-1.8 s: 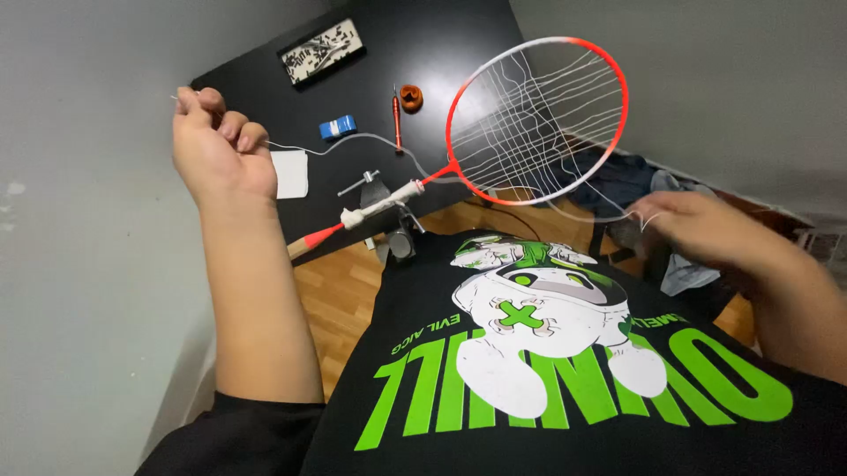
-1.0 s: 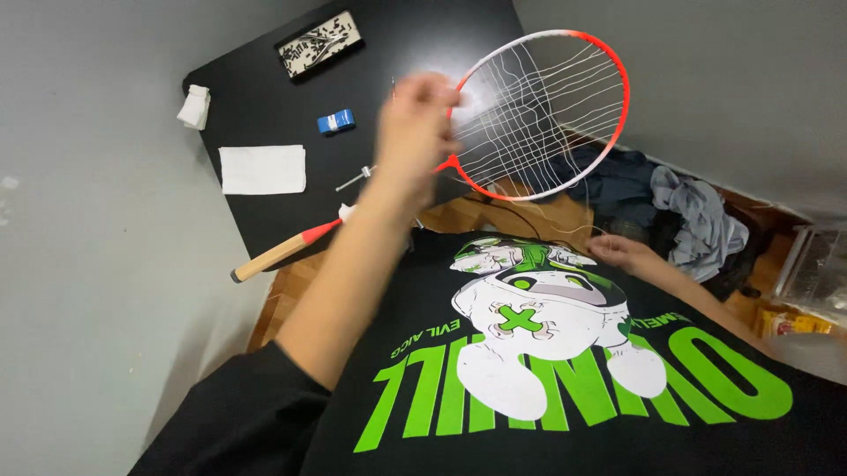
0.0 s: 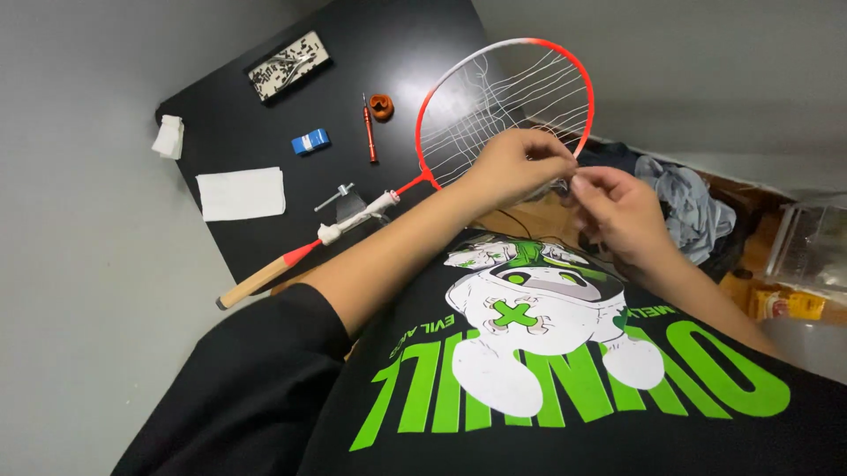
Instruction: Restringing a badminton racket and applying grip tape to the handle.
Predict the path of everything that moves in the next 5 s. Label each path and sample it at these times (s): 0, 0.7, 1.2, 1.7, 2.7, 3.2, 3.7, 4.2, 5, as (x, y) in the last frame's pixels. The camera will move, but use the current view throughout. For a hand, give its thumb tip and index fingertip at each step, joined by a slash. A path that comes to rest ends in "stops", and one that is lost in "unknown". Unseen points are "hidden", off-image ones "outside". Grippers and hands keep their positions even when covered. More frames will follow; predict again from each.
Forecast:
white racket string: (566, 182) (567, 188) (567, 185) (561, 180) (537, 120) (481, 89) (476, 81) (479, 82) (474, 71)
left hand: (566, 162)/(568, 161) (556, 173)/(568, 162) (557, 184)/(558, 175) (556, 184)/(556, 175) (534, 100)/(531, 95) (456, 53)/(457, 45) (458, 62)/(461, 57) (468, 57)/(469, 52) outside
right hand: (580, 178)/(570, 178) (582, 188)/(579, 191) (578, 183)/(575, 185) (572, 183)/(567, 188) (545, 115)/(549, 112) (493, 70)/(500, 76) (485, 71)/(494, 79) (483, 62)/(490, 70) (460, 42)/(462, 32)

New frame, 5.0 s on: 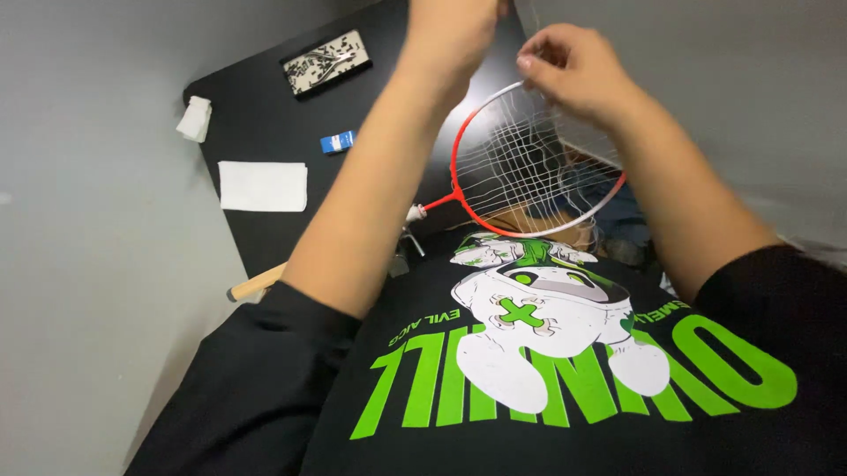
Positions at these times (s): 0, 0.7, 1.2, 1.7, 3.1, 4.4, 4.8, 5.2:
white racket string: (532, 95) (535, 98) (538, 84) (537, 45) (496, 27) (544, 75) (537, 89) (545, 92)
left hand: outside/(501, 7) (536, 12)/(554, 20) (530, 1)/(528, 29) (518, 38)/(528, 48) (464, 36)/(476, 43) (302, 23)/outside (548, 54)/(543, 54) (540, 77)/(555, 67)

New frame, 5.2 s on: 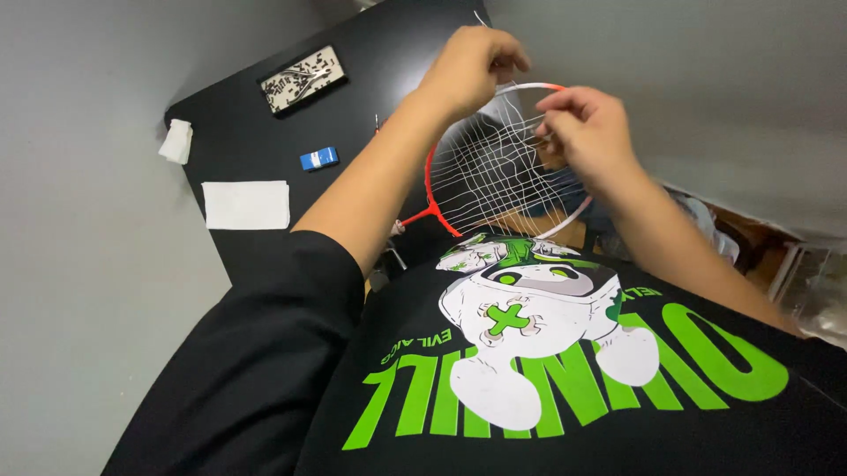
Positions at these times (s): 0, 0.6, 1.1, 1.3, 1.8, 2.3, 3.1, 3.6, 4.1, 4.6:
right hand: (549, 115)/(539, 109) (533, 122)/(523, 118) (520, 105)/(512, 109) stops

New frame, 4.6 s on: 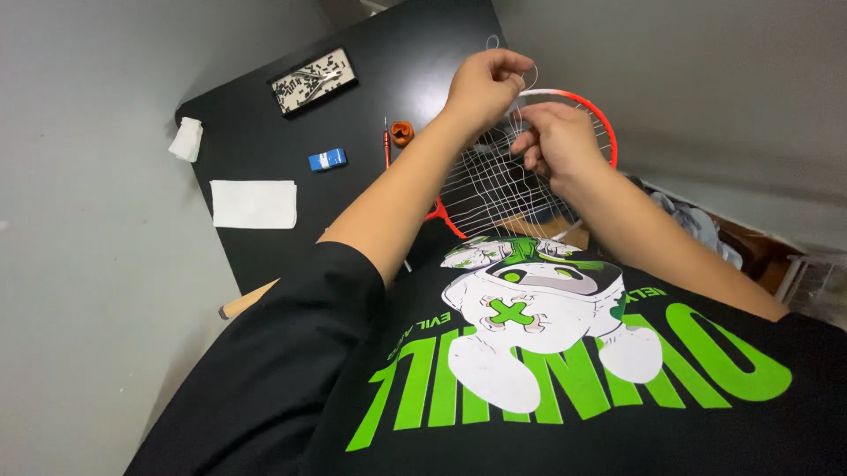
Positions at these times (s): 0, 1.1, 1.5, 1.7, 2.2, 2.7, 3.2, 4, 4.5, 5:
white racket string: (528, 85) (530, 83) (535, 77) (543, 143) (599, 192) (574, 238) (574, 235) (574, 235) (580, 231) (580, 229)
left hand: (519, 80)/(528, 65) (521, 87)/(537, 66) (514, 90)/(526, 77) (531, 138)/(534, 120) (574, 198)/(578, 189) (582, 204)/(582, 203) (579, 209)/(582, 207) (573, 212)/(580, 205) (580, 223)/(578, 214) (580, 222)/(574, 217)
right hand: (529, 111)/(515, 112) (520, 96)/(523, 104) (540, 118)/(537, 122) (570, 161)/(566, 171) (627, 199)/(617, 196) (593, 242)/(580, 243) (582, 237)/(569, 239) (583, 233)/(569, 238) (598, 226)/(586, 227) (590, 226)/(582, 231)

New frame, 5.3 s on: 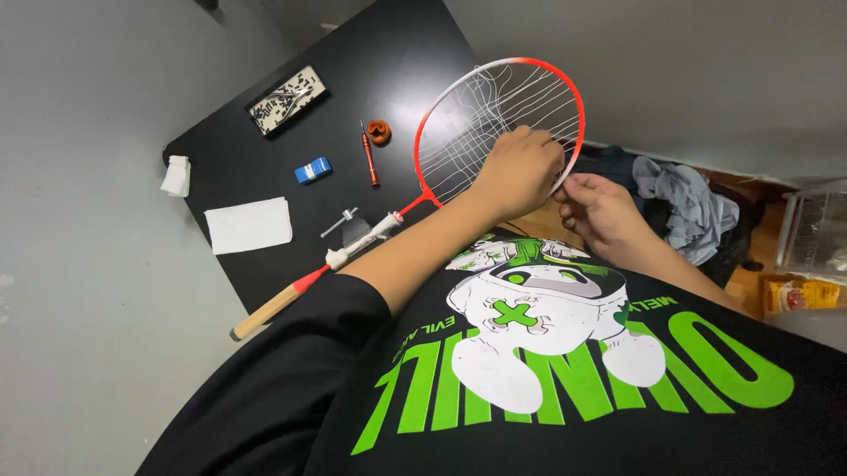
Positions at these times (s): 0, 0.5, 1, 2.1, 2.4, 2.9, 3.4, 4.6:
white racket string: (557, 186) (558, 186) (557, 186) (556, 188) (557, 185) (579, 149) (403, 104) (179, 101)
left hand: (556, 176)/(549, 169) (552, 171)/(549, 168) (556, 169)/(552, 169) (551, 177)/(547, 169) (553, 176)/(551, 172) (573, 172)/(577, 164) (288, 37)/(309, 44) (118, 100)/(140, 107)
right hand: (569, 181)/(562, 188) (572, 179)/(566, 186) (573, 179)/(567, 185) (574, 182)/(564, 187) (573, 178)/(564, 184) (588, 144)/(589, 143) (509, 169)/(501, 172) (179, 92)/(169, 94)

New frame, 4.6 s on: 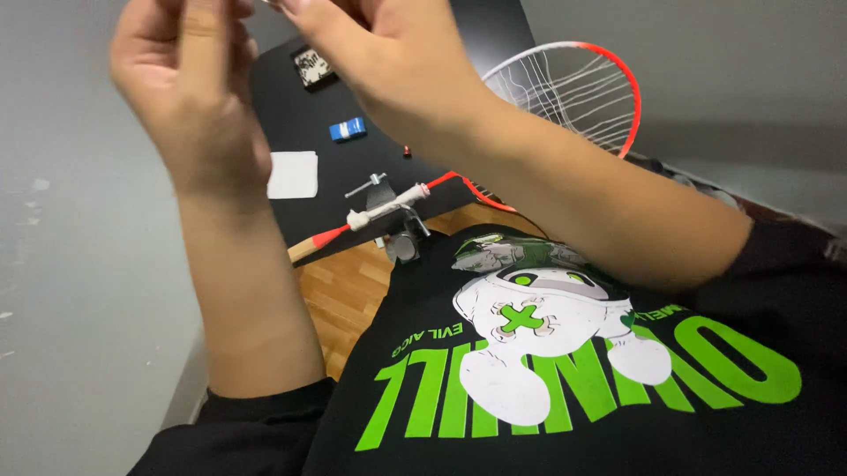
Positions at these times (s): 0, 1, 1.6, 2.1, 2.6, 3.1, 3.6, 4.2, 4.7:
white racket string: (269, 4) (284, 52) (445, 12) (590, 120) (642, 168) (629, 168) (628, 166) (633, 164) (627, 162)
left hand: outside/(224, 7) outside outside (573, 127)/(574, 122) (616, 178)/(628, 161) (613, 178)/(615, 166) (614, 180)/(609, 170) (616, 178)/(610, 171) (613, 162)/(612, 161)
right hand: outside (348, 95)/(365, 124) (440, 80)/outside (602, 133)/(601, 130) (648, 182)/(642, 190) (637, 179)/(634, 182) (636, 173)/(629, 178) (637, 168)/(627, 175) (626, 165)/(619, 175)

